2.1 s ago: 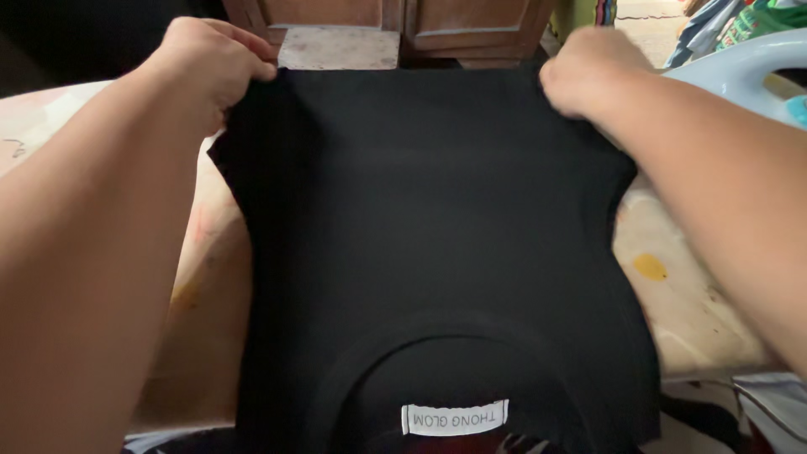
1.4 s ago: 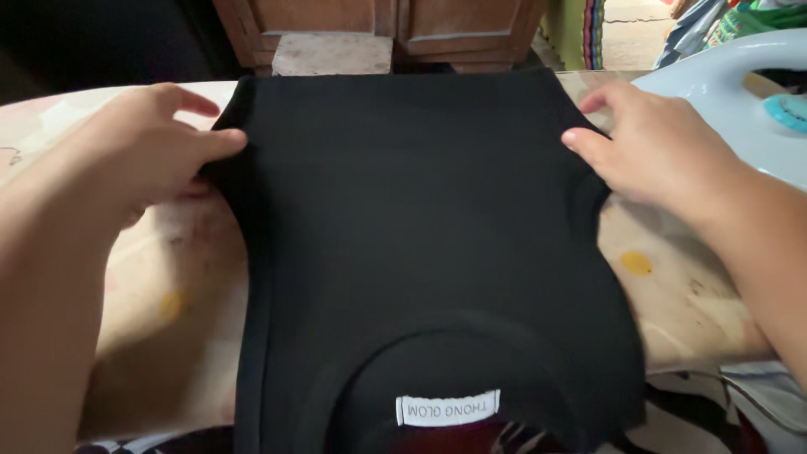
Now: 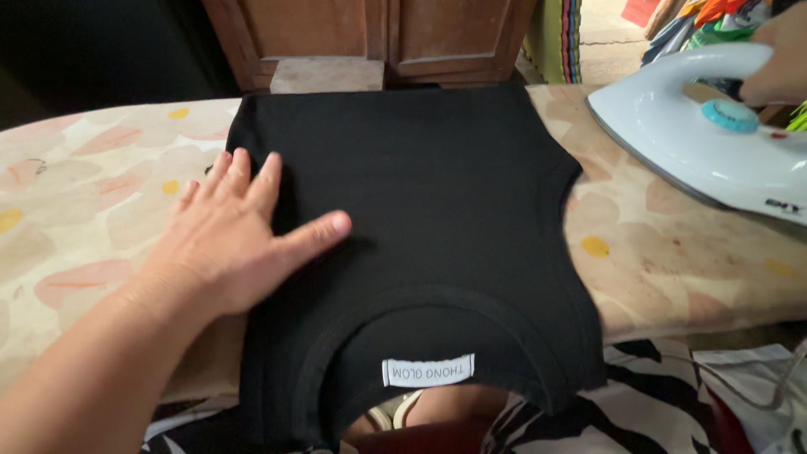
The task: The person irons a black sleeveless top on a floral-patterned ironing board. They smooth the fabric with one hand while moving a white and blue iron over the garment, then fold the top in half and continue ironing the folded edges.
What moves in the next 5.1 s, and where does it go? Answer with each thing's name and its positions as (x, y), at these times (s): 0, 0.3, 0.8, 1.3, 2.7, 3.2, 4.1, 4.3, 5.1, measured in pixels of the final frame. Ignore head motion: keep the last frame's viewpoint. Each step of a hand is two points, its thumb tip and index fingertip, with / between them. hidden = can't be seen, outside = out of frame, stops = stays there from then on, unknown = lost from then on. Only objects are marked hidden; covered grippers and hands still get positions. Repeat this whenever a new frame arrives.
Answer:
black sleeveless top: (414, 233) (416, 231) (407, 232) (401, 228) (398, 235) (394, 233) (395, 255) (401, 220) (401, 220)
white and blue iron: (712, 141) (660, 109) (554, 181) (553, 156) (575, 177) (525, 164) (371, 148) (306, 144) (257, 120)
left hand: (337, 222)/(258, 150) (316, 204)/(250, 140) (246, 148)/(224, 131) (234, 139)/(213, 136) (235, 153)/(220, 145) (231, 151)/(217, 140) (229, 146)/(204, 125) (184, 103)/(182, 101) (115, 100)/(112, 94)
right hand: (674, 73)/(680, 43) (622, 74)/(630, 65) (560, 106)/(572, 115) (557, 74)/(578, 81) (555, 93)/(598, 103) (500, 82)/(547, 101) (387, 144)/(425, 126) (342, 152)/(386, 124) (245, 97)/(314, 84)

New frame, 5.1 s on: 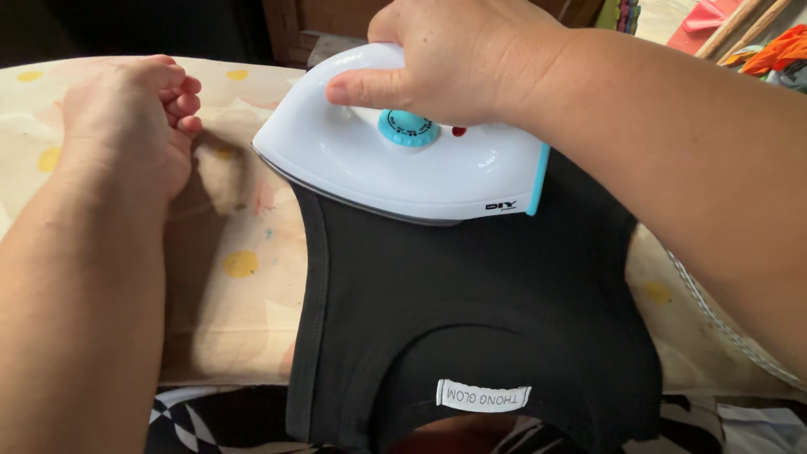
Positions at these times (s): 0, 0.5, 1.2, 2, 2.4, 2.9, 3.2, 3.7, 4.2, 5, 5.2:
black sleeveless top: (464, 246) (464, 246) (464, 246) (464, 255) (466, 254) (459, 256) stops
white and blue iron: (401, 149) (451, 159) (406, 129) (569, 131) (600, 141) (571, 154) (526, 155) (384, 131) (462, 115) (567, 132) (490, 125)
left hand: (171, 72)/(169, 65) (229, 102)/(232, 97) (191, 91)/(187, 83) (294, 151)/(263, 150) (289, 139)/(290, 122) (298, 133)/(305, 123) (255, 107)/(243, 84) (191, 74)/(181, 70) (283, 109)/(276, 100) (287, 124)/(285, 92) (246, 94)/(239, 70)
right hand: (330, 97)/(395, 90) (405, 122)/(452, 105) (348, 83)/(403, 77) (547, 96)/(584, 91) (594, 73)/(602, 94) (552, 96)/(571, 107) (494, 83)/(532, 109) (318, 28)/(386, 79) (416, 21)/(467, 71) (547, 71)/(570, 93) (453, 47)/(503, 87)

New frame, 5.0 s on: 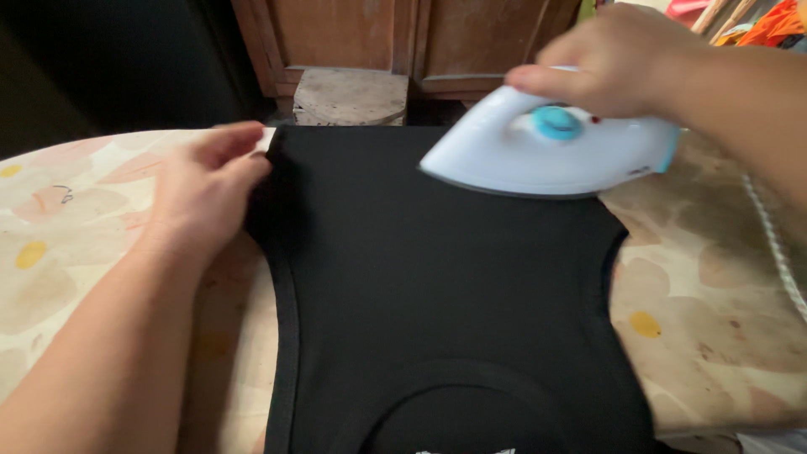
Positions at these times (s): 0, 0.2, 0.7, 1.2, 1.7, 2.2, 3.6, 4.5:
white and blue iron: (547, 141) (465, 143) (347, 139) (493, 122) (612, 162) (549, 141) (337, 143) (354, 209)
left hand: (263, 162)/(260, 129) (219, 138)/(211, 114) (196, 125)/(176, 104) (273, 170)/(271, 156) (264, 177)/(269, 158) (263, 178)/(271, 159) (146, 115)/(130, 114) (88, 123)/(99, 124)
right hand: (518, 83)/(547, 100) (417, 71)/(474, 104) (265, 46)/(337, 75) (439, 27)/(487, 63) (610, 112)/(624, 110) (514, 75)/(555, 96) (252, 65)/(327, 86) (280, 132)/(366, 150)

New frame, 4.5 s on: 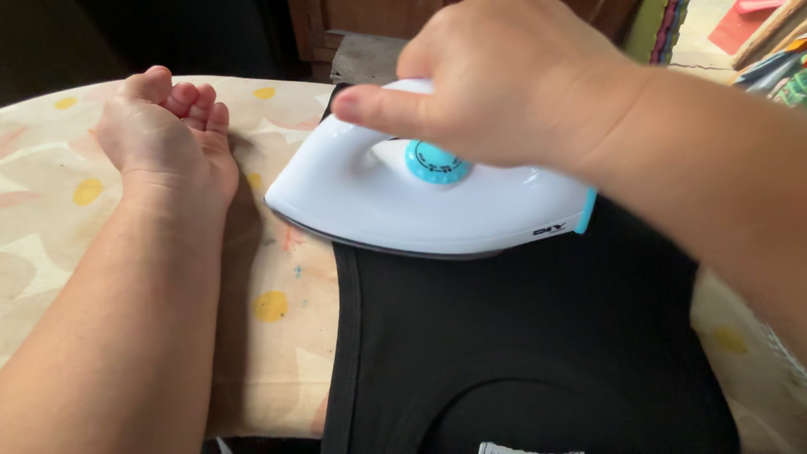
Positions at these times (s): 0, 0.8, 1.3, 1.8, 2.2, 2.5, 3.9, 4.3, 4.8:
black sleeveless top: (511, 288) (511, 288) (508, 324) (504, 274) (497, 277) (500, 275) stops
white and blue iron: (426, 184) (429, 196) (478, 242) (613, 193) (678, 236) (680, 231) (610, 161) (564, 122) (467, 123)
left hand: (156, 75)/(165, 77) (133, 61)/(157, 72) (310, 176)/(289, 166) (315, 157)/(302, 129) (310, 147)/(305, 127) (314, 147)/(323, 141) (305, 151)/(298, 120) (310, 150)/(300, 128) (195, 105)/(170, 74)
right hand: (368, 98)/(442, 126) (366, 147)/(447, 147) (419, 201)/(496, 184) (574, 131)/(620, 144) (658, 165)/(687, 178) (660, 164)/(699, 185) (598, 109)/(635, 119) (528, 39)/(557, 65) (399, 36)/(454, 70)

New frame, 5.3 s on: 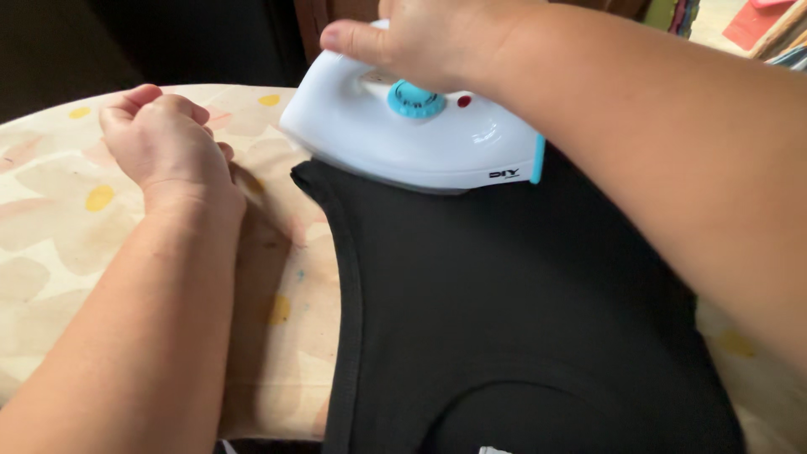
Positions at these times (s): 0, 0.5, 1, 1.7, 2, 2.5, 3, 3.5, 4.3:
white and blue iron: (410, 124) (413, 127) (426, 120) (607, 130) (686, 149) (621, 156) (629, 152) (541, 148) (425, 130)
left hand: (186, 118)/(157, 89) (195, 118)/(165, 94) (208, 119)/(177, 94) (358, 162)/(354, 122) (372, 185)/(368, 138) (354, 183)/(360, 136) (354, 178)/(358, 126) (291, 97)/(277, 80) (206, 90)/(223, 80)
right hand: (329, 39)/(393, 64) (342, 51)/(405, 71) (348, 28)/(413, 53) (571, 48)/(607, 59) (669, 81)/(701, 85) (603, 94)/(639, 107) (611, 92)/(642, 101) (503, 75)/(548, 96) (349, 38)/(424, 67)

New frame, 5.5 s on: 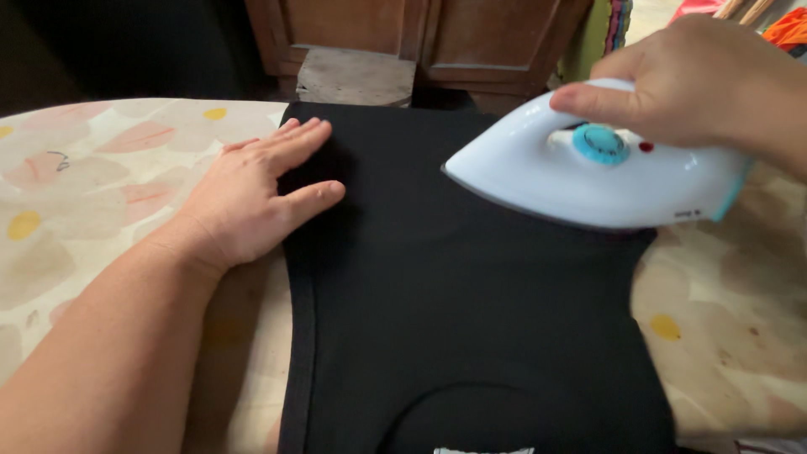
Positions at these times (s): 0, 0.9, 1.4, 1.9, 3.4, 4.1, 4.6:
white and blue iron: (593, 166) (628, 141) (554, 155) (407, 122) (666, 145) (686, 153) (656, 161)
left hand: (335, 190)/(321, 125) (346, 195)/(331, 139) (276, 112)/(261, 91) (223, 120)/(211, 102) (283, 158)/(259, 144) (281, 160)/(264, 149) (277, 156)/(257, 127)
right hand: (566, 102)/(610, 123) (612, 71)/(640, 66) (532, 98)/(575, 114) (332, 25)/(404, 64) (670, 101)/(684, 101) (674, 98)/(686, 99) (643, 116)/(660, 116)

